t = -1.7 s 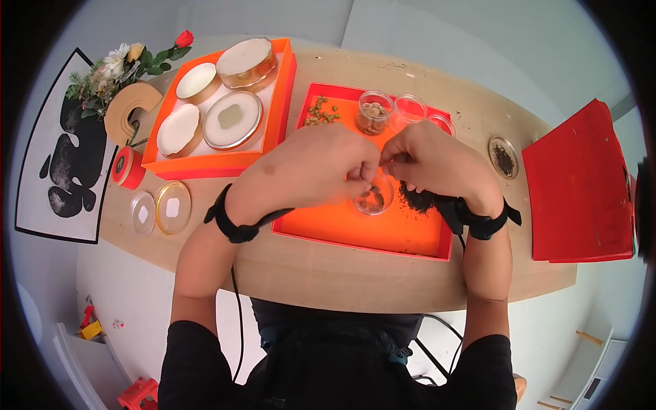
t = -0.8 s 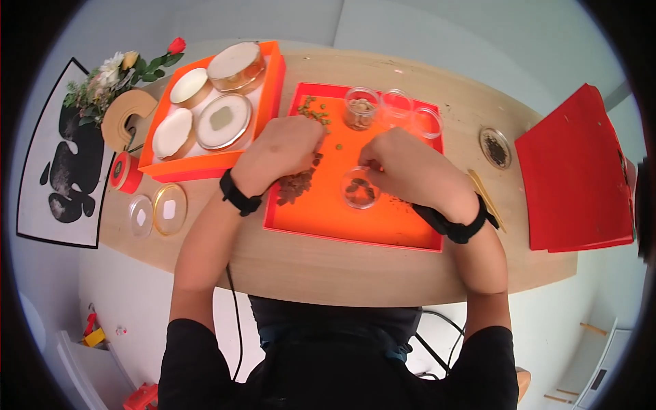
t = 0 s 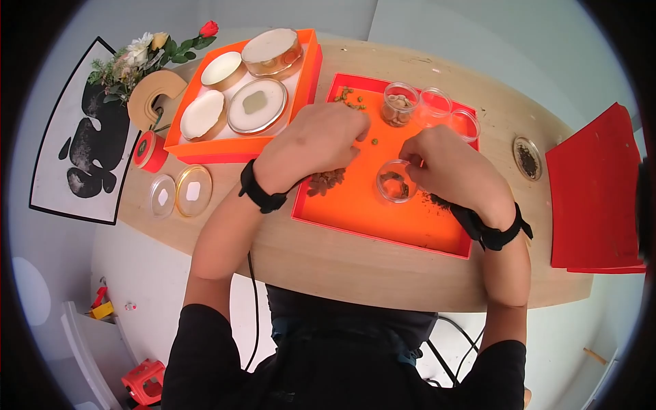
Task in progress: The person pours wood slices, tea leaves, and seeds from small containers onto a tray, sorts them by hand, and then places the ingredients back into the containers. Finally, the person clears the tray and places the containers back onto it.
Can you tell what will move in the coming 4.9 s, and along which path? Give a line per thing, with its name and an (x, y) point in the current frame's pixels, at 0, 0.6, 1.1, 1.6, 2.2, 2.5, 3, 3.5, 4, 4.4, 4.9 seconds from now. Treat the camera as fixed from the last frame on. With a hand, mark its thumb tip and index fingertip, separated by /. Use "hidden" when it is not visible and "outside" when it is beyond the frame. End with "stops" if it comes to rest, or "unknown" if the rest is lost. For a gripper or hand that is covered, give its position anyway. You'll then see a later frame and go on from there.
left hand: (352, 149)/(354, 136) (347, 148)/(345, 141) (389, 167)/(385, 161) (342, 152)/(344, 140) (347, 156)/(344, 147) (359, 148)/(353, 142) (373, 146)/(370, 140) (337, 150)/(341, 139) (337, 149)/(337, 144) (347, 136)/(346, 130) (348, 140)/(353, 132)

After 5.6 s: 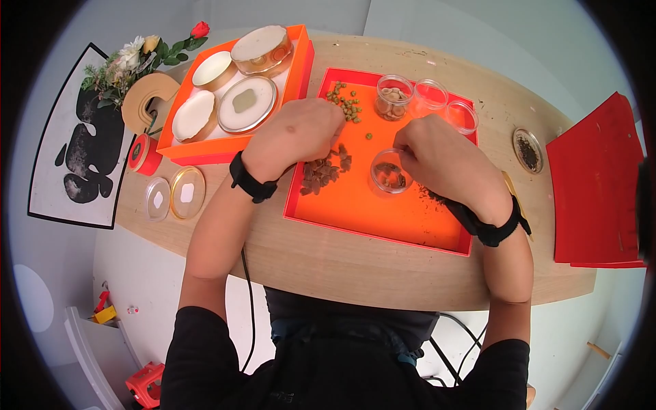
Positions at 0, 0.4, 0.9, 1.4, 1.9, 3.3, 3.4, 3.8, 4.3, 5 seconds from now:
left hand: (314, 142)/(321, 135) (324, 139)/(323, 135) (366, 145)/(365, 137) (335, 145)/(335, 138) (336, 143)/(335, 135) (348, 139)/(352, 135) (361, 144)/(367, 139) (341, 150)/(342, 147) (331, 161)/(331, 161) (330, 161)/(331, 158)

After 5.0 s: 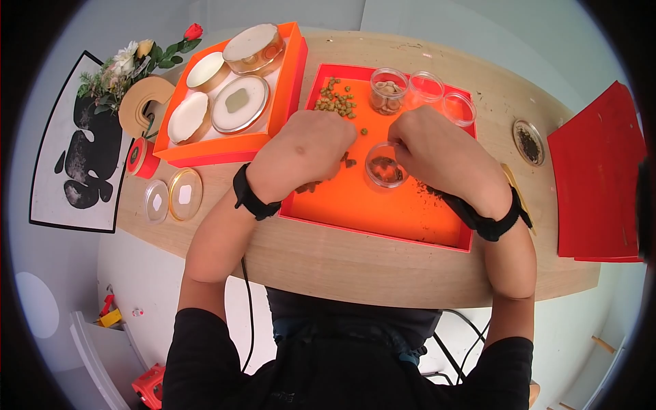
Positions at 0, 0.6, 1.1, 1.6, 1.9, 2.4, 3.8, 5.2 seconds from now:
left hand: (324, 158)/(326, 155) (326, 158)/(329, 157) (323, 158)/(327, 157) (329, 158)/(330, 157) (331, 156)/(331, 154) (317, 168)/(324, 163) (310, 90)/(308, 88) (306, 120)/(310, 115)
right hand: (401, 155)/(410, 146) (402, 147)/(406, 145) (403, 142)/(404, 144) (403, 142)/(405, 146) (403, 143)/(405, 146) (405, 149)/(415, 150) (346, 156)/(346, 157) (401, 142)/(397, 137)

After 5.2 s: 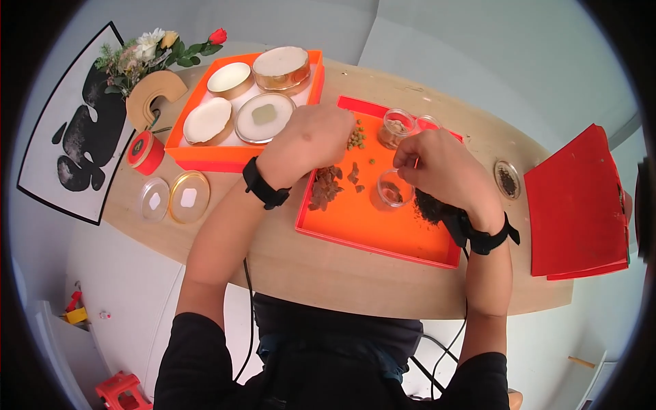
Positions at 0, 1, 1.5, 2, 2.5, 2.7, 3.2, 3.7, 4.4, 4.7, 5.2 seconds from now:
long brown wood slice: (354, 173) (354, 173) (354, 173) (353, 178) (374, 154) hidden hidden hidden hidden hidden hidden
left hand: (328, 144)/(331, 140) (322, 151)/(327, 149) (336, 160)/(338, 150) (341, 173)/(345, 163) (351, 157)/(352, 153) (375, 164)/(375, 160) (355, 176)/(357, 169) (350, 185)/(351, 182) (381, 172)/(382, 166) (350, 172)/(353, 162) (347, 171)/(347, 166)

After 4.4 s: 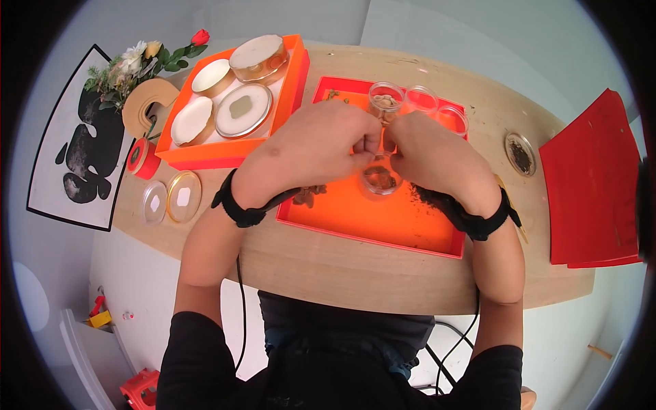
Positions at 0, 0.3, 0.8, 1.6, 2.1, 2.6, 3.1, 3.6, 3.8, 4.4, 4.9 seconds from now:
left hand: (359, 153)/(360, 145) (333, 156)/(337, 145) (331, 155)/(331, 150) (323, 155)/(326, 146) (324, 144)/(323, 138) (374, 158)/(374, 152) (314, 149)/(315, 142) (312, 150)/(313, 142) (317, 152)/(320, 141) (328, 147)/(326, 140) (328, 147)/(330, 136)

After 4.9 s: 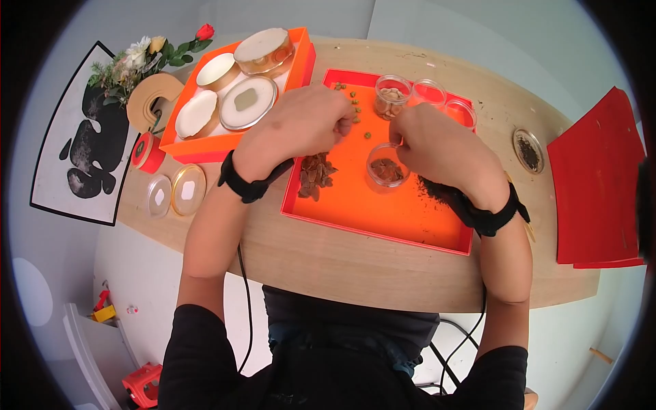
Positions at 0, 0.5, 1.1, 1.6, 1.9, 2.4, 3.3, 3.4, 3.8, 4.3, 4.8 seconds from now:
left hand: (334, 139)/(336, 129) (315, 145)/(317, 133) (370, 143)/(363, 136) (319, 175)/(322, 157) (319, 166)/(321, 156) (320, 156)/(324, 153) (330, 150)/(333, 137) (326, 161)/(332, 147) (324, 165)/(328, 158) (347, 143)/(342, 137) (380, 151)/(376, 146)

